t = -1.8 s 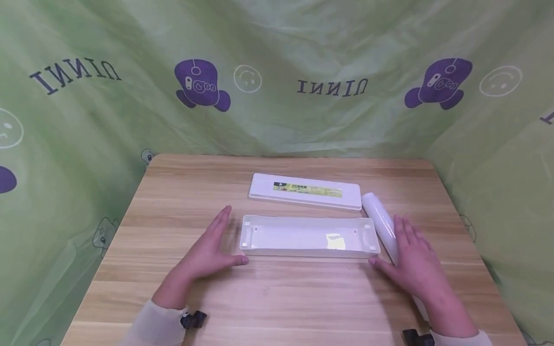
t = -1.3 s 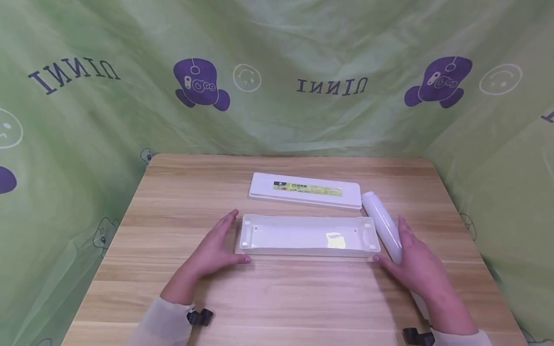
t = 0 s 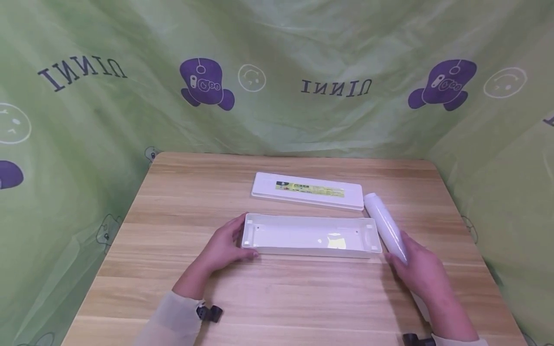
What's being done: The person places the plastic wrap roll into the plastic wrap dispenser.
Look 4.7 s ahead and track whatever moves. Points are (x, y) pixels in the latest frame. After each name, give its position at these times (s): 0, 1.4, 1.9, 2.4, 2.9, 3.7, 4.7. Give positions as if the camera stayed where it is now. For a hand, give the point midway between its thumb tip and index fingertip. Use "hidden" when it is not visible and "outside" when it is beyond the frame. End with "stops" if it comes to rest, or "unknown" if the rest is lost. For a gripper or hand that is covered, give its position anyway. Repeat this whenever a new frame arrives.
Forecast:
white plastic wrap roll: (397, 249) (401, 248) (403, 245) (403, 243) (403, 242) (399, 238) (391, 236)
right hand: (398, 244) (403, 242) (404, 239) (405, 238) (405, 237) (399, 232) (387, 229)

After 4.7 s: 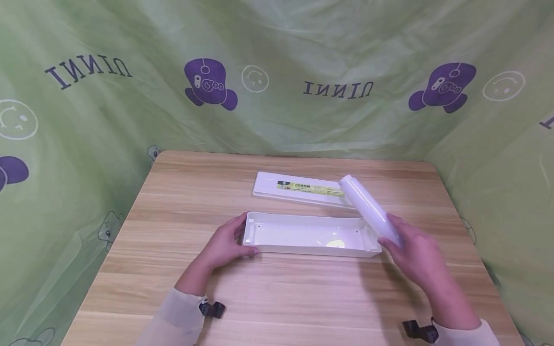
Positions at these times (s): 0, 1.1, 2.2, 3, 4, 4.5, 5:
white plastic wrap roll: (390, 235) (382, 232) (371, 228) (365, 225) (354, 225) (350, 225) (344, 226)
right hand: (387, 229) (377, 226) (361, 224) (356, 224) (345, 225) (341, 225) (335, 226)

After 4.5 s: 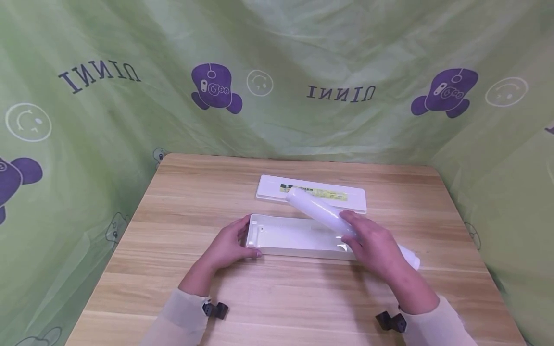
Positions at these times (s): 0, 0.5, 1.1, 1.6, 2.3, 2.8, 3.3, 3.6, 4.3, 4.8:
white plastic wrap roll: (352, 228) (346, 228) (341, 228) (337, 229) (331, 230) (329, 231) (326, 234) (324, 235) (320, 235) (319, 234)
right hand: (343, 227) (338, 228) (333, 229) (328, 231) (323, 233) (321, 235) (319, 236) (317, 237) (312, 238) (311, 238)

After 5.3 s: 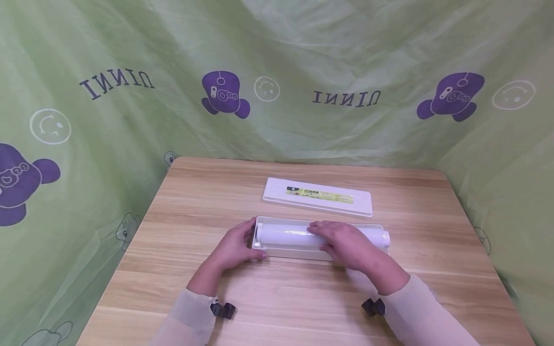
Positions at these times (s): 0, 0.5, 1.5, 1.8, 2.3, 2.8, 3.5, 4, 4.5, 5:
right hand: (315, 239) (313, 241) (314, 242) (315, 241) (319, 237) (322, 235) (326, 230) (329, 226) (332, 222) (334, 220)

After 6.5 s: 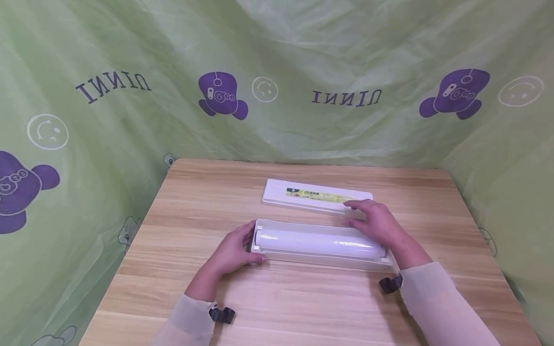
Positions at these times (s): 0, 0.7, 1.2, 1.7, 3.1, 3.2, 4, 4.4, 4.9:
right hand: (346, 214) (350, 210) (352, 206) (353, 204) (360, 202) (360, 203) (358, 206) stops

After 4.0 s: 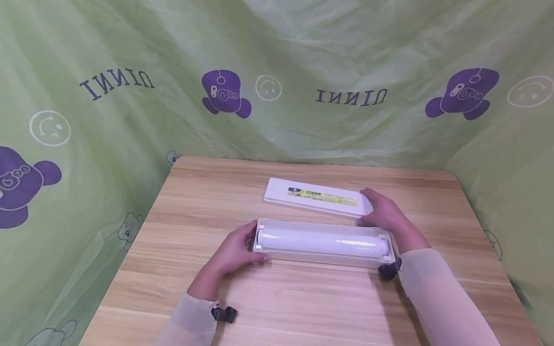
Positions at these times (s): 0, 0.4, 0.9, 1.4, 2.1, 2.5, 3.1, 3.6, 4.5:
white dispenser lid with green label: (320, 198) (321, 198) (320, 199) (318, 193) (323, 190) (324, 191) (325, 197) (324, 202) (324, 214)
left hand: (263, 240) (263, 240) (264, 240) (264, 240) (264, 239) (265, 239) (265, 239) (265, 238) (257, 225)
right hand: (361, 206) (361, 207) (361, 209) (360, 208) (369, 204) (370, 206) (374, 210) (378, 215) (379, 224)

